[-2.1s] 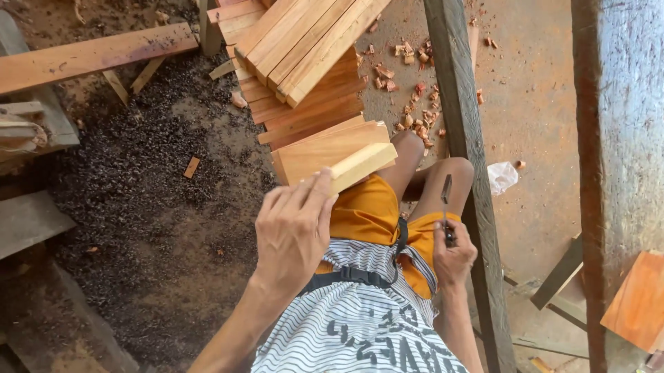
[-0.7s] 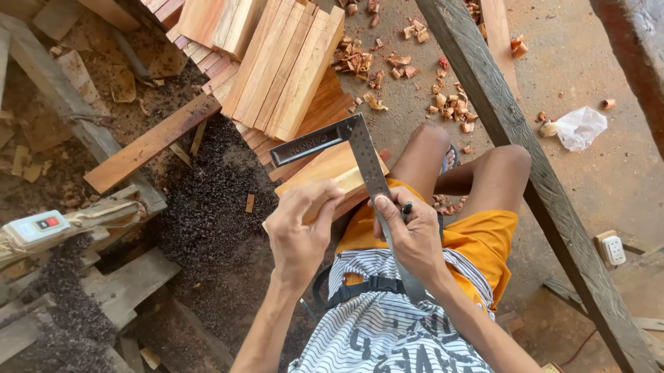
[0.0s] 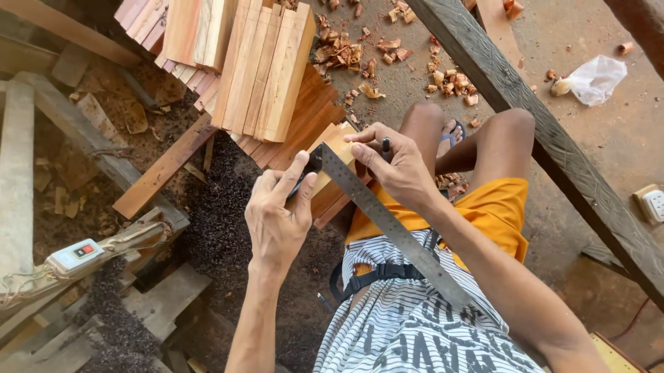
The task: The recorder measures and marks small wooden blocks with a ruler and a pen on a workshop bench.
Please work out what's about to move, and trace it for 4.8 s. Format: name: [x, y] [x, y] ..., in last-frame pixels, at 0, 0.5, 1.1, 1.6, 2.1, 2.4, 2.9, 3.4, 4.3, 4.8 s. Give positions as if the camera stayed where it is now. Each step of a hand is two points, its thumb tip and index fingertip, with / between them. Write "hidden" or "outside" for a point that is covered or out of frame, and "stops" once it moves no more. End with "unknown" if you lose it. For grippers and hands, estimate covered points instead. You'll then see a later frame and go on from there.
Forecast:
metal try square with black handle: [363, 197] [365, 196] [367, 196] [366, 198] [364, 197] [434, 174] [561, 207] [472, 161] [320, 150] [356, 123]
pen with black cap: [386, 146] [383, 142] [382, 141] [405, 162] [409, 202] [473, 216] [574, 254] [500, 202] [426, 207] [417, 187]
pale yellow wooden block: [330, 174] [331, 173] [332, 172] [331, 175] [330, 173] [331, 181] outside hidden hidden hidden
left hand: [316, 178]/[304, 150] [317, 178]/[306, 153] [318, 183]/[306, 155] [315, 184]/[304, 157] [314, 183]/[302, 157] [321, 208]/[299, 180] outside [309, 192]/[274, 156] [306, 207]/[304, 189] [331, 172]/[302, 138]
right hand: [358, 147]/[350, 141] [353, 148]/[345, 146] [352, 149]/[345, 148] [405, 148]/[388, 153] [380, 189]/[391, 188] [449, 196]/[436, 209] [556, 222]/[534, 230] [479, 183]/[468, 198] [374, 183]/[380, 163] [387, 179]/[391, 184]

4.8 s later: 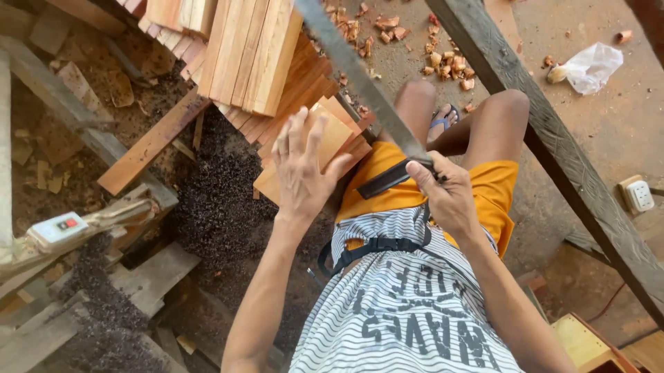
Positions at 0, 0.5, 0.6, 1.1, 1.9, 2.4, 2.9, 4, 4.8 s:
metal try square with black handle: [379, 107] [359, 107] [354, 109] [309, 118] [302, 114] [294, 110] [288, 111] [457, 76] [342, 159]
pen with black cap: [441, 178] [419, 167] [420, 169] [374, 161] [376, 157] [376, 153] [346, 119] [481, 166] [394, 178]
orange-brown wooden block: [311, 145] [329, 141] [328, 141] [333, 138] [331, 137] [328, 135] [318, 143] [330, 136] [316, 151]
left hand: [350, 158]/[321, 120] [338, 172]/[313, 130] [334, 169]/[311, 130] [349, 185]/[341, 142] [346, 179]/[342, 147] [342, 177]/[339, 145] [342, 181]/[338, 150] [322, 164]/[301, 122] [268, 147]/[264, 133]
right hand: [409, 168]/[412, 174] [393, 162]/[389, 173] [394, 164]/[391, 174] [351, 161]/[348, 168] [350, 156]/[345, 162] [351, 151]/[346, 154] [330, 114]/[323, 106] [454, 148]/[451, 126] [375, 181]/[382, 182]

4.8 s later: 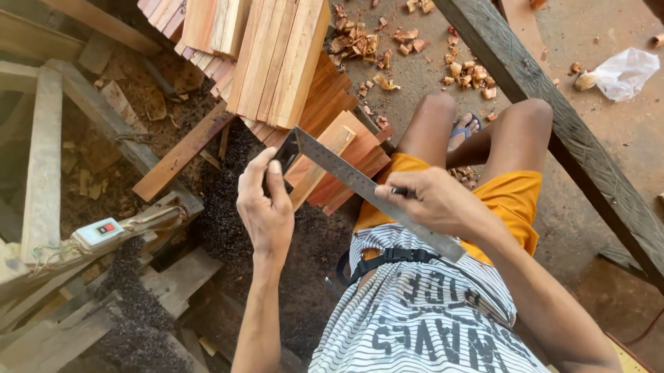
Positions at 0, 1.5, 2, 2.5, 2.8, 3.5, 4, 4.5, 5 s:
metal try square with black handle: [348, 174] [358, 180] [360, 178] [360, 177] [358, 174] [407, 88] [328, 148] [331, 151] [334, 152]
pen with black cap: [399, 192] [359, 122] [375, 120] [375, 142] [404, 160] [460, 156] [385, 173] [401, 172] [402, 174]
orange-brown wooden block: [319, 169] [321, 167] [323, 164] [323, 166] [322, 161] [315, 155] [311, 154] [322, 164] [324, 166]
left hand: [275, 164]/[271, 149] [302, 171]/[290, 159] [304, 169]/[291, 157] [306, 171]/[293, 158] [305, 168]/[292, 155] [330, 192]/[315, 164] [294, 147]/[273, 131] [309, 154]/[297, 134] [312, 157]/[299, 134]
right hand: [380, 195]/[388, 196] [335, 135]/[331, 130] [354, 118]/[347, 118] [359, 132]/[351, 135] [376, 151]/[388, 162] [420, 140]/[417, 150] [363, 165]/[368, 185] [372, 166]/[378, 154] [374, 168]/[378, 162]

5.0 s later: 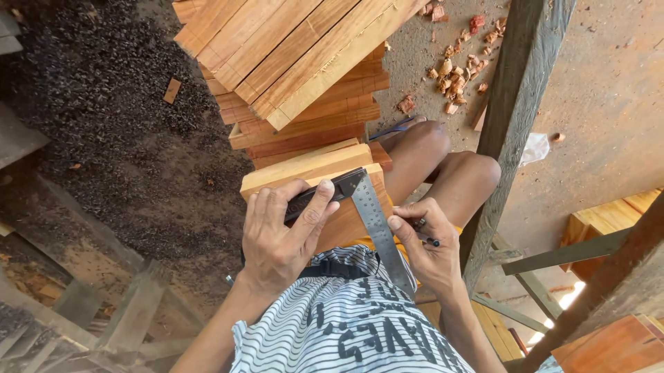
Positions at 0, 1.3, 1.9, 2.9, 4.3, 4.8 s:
metal try square with black handle: [373, 216] [375, 230] [460, 252] [477, 185] [312, 143] [311, 137]
pen with black cap: [427, 239] [423, 251] [480, 327] [524, 272] [395, 176] [392, 174]
orange-brown wooden block: [337, 212] [338, 223] [315, 236] [341, 214] [320, 200] [316, 197]
left hand: [335, 208]/[330, 180] [334, 212]/[330, 186] [409, 317]/[424, 293] [328, 227]/[278, 191] [347, 224]/[358, 196] [345, 225]/[356, 197]
right hand: [393, 222]/[398, 215] [410, 238]/[410, 228] [458, 306]/[437, 256] [488, 253]/[477, 247] [431, 147]/[400, 157] [381, 172]/[388, 171]

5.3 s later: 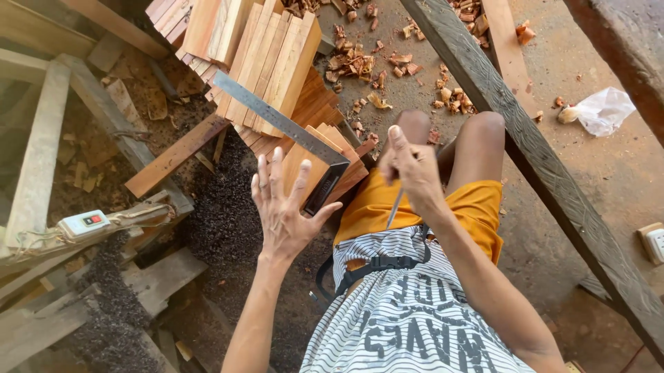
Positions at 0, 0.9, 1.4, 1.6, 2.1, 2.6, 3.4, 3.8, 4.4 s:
metal try square with black handle: [296, 133] [451, 145] [292, 164] [286, 159] [287, 167] [287, 156] [290, 155] [295, 151] [426, 137]
pen with black cap: [396, 205] [455, 189] [366, 207] [364, 199] [339, 148] [340, 148] [343, 182] [404, 209] [494, 195]
orange-brown wooden block: [305, 169] [306, 169] [273, 181] [268, 173] [270, 176] [271, 171] [268, 163] [273, 169] [307, 178]
left hand: [336, 202]/[312, 163] [313, 193]/[302, 171] [247, 168]/[243, 157] [249, 162]/[241, 148] [267, 164]/[255, 145] [275, 166]/[262, 145] [277, 162]/[263, 141] [277, 163]/[263, 148] [315, 200]/[314, 172]
right hand: [389, 137]/[392, 169] [413, 183]/[423, 168] [338, 208]/[351, 202] [344, 189]/[352, 169] [336, 162]/[335, 152] [330, 164]/[333, 153] [336, 176]/[331, 165] [380, 182]/[372, 191] [448, 200]/[452, 192]

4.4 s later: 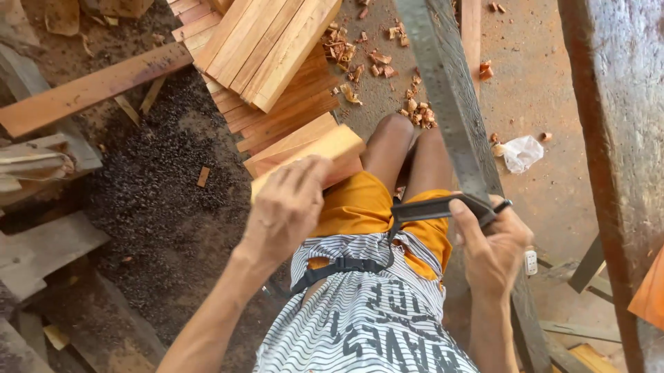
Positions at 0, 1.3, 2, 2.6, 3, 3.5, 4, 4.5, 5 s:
metal try square with black handle: [456, 140] [319, 118] [312, 117] [301, 113] [291, 103] stops
pen with black cap: [501, 206] [372, 177] [372, 176] [427, 179] [383, 183] [384, 165] [344, 156] [349, 150] [361, 191]
orange-brown wooden block: [311, 161] [303, 155] [301, 157] [297, 160] [298, 167] [295, 171] stops
left hand: [313, 187]/[321, 155] [324, 198]/[336, 168] [319, 195]/[334, 170] [311, 192]/[327, 172] [317, 199]/[326, 175] stops
right hand: [456, 205]/[457, 197] [343, 181]/[335, 180] [340, 180]/[335, 180] [442, 161]/[408, 155] [386, 178]/[376, 160] [394, 157]/[371, 154] [354, 144]/[334, 150] [355, 151]/[337, 144] [361, 195]/[355, 175]

